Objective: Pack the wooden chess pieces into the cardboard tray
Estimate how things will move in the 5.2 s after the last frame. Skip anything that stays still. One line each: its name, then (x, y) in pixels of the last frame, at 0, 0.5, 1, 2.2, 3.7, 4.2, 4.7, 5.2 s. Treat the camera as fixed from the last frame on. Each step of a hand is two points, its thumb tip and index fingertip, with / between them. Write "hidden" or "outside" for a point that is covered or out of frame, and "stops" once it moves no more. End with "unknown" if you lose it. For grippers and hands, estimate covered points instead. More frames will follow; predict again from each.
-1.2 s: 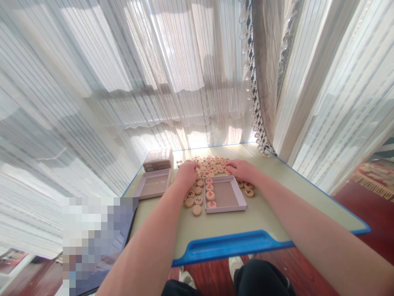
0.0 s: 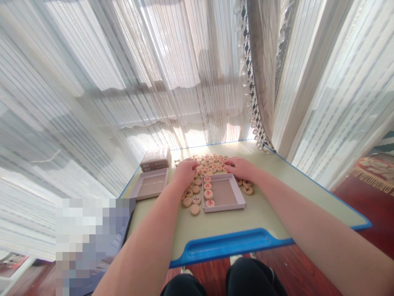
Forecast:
left hand: (194, 169)/(200, 166) (190, 170)/(196, 169) (194, 172)/(195, 169) (200, 179)/(198, 181) (202, 168)/(202, 171) (197, 171)/(202, 172) stops
right hand: (225, 168)/(223, 167) (226, 167)/(223, 167) (221, 166)/(218, 167) (217, 168)/(221, 178) (218, 172)/(219, 176) (218, 175)/(219, 178) (218, 174)/(217, 167) (221, 165)/(224, 173)

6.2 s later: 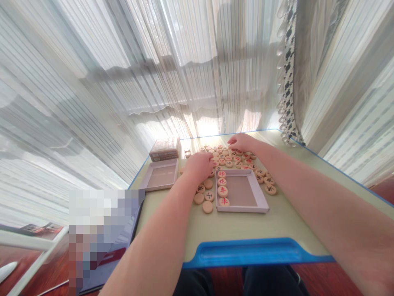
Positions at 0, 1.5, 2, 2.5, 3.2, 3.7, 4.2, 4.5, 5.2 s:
round wooden chess piece with red character: (231, 146) (239, 183) (234, 176) (230, 177) (225, 187) (221, 193) (220, 192) (221, 193) (222, 186)
left hand: (210, 160)/(212, 161) (201, 172)/(207, 176) (208, 175)/(216, 175) (202, 171)/(210, 168) (203, 172)/(211, 168) (206, 172)/(212, 171) (206, 172)/(214, 169) stops
right hand: (231, 149)/(229, 144) (238, 180)/(235, 179) (234, 175)/(231, 174) (231, 176)/(229, 175) (227, 193)/(222, 188) (226, 203)/(218, 199) (224, 200)/(218, 198) (224, 200)/(219, 199) (223, 189)/(220, 190)

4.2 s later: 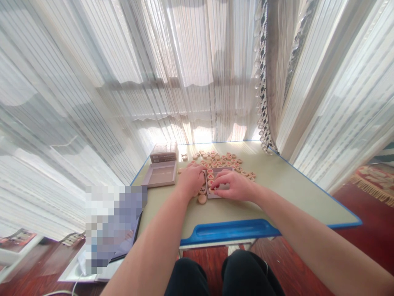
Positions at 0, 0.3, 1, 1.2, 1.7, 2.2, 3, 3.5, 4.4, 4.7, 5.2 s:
round wooden chess piece with red character: (212, 187) (213, 187) (214, 183) (217, 178) (233, 168) (236, 165) (235, 165) (236, 162) (224, 179) (222, 176) (219, 176)
left hand: (201, 172)/(208, 170) (202, 172)/(208, 171) (202, 172)/(208, 170) (201, 172)/(208, 171) (197, 173)/(200, 168) (200, 177)/(204, 177) (208, 174)/(213, 169) (215, 177)/(219, 178) (213, 175)/(215, 176) (210, 172)/(213, 173) (209, 172)/(213, 174)
right hand: (215, 193)/(211, 192) (215, 192)/(211, 192) (215, 185)/(212, 186) (216, 181)/(215, 182) (231, 169)/(226, 165) (237, 166)/(230, 166) (230, 165)/(232, 166) (233, 162)/(234, 163) (225, 180)/(223, 178) (227, 177)/(223, 178) (225, 176)/(219, 176)

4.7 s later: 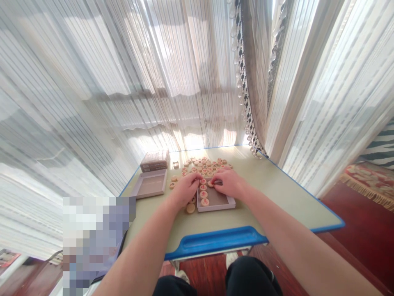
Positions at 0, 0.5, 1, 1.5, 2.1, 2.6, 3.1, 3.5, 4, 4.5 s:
left hand: (199, 180)/(203, 180) (198, 181)/(203, 182) (200, 178)/(204, 180) (198, 180)/(204, 181) (190, 179)/(198, 177) (189, 179)/(197, 175) (191, 177)/(197, 170) (189, 176)/(196, 167) (178, 176)/(187, 170) (179, 173)/(187, 167)
right hand: (216, 184)/(213, 185) (215, 183)/(209, 183) (218, 178)/(214, 175) (218, 178)/(214, 178) (212, 174)/(210, 169) (215, 169)/(213, 172) (215, 168)/(213, 174) (219, 170)/(214, 171) (225, 172)/(217, 172) (224, 172)/(217, 174)

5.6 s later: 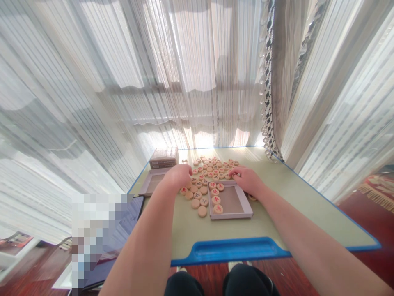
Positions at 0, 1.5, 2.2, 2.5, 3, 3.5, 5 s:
left hand: (187, 181)/(192, 176) (185, 174)/(190, 172) (190, 186)/(195, 181) (193, 187)/(195, 183) (199, 189)/(197, 186) (195, 195)/(194, 189) (202, 190)/(203, 189)

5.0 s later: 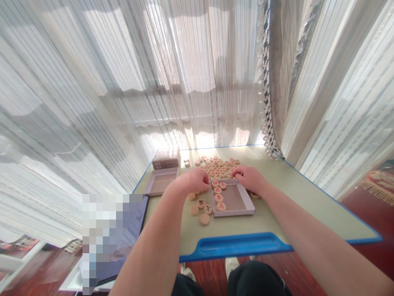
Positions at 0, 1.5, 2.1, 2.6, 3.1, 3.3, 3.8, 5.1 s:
round wooden chess piece: hidden hidden hidden (234, 162) (221, 160) stops
left hand: (204, 188)/(206, 187) (206, 171)/(213, 168) (211, 168)/(212, 170) (211, 167)/(210, 172) (221, 166)/(221, 165) (220, 164)/(219, 163) (217, 163)/(217, 163) (221, 165)/(221, 162)
right hand: (237, 174)/(231, 178) (239, 170)/(232, 169) (238, 165)/(233, 164) (236, 160)/(232, 162) (222, 163)/(222, 158) (220, 165)/(220, 160) (218, 166)/(216, 162) (223, 167)/(220, 163)

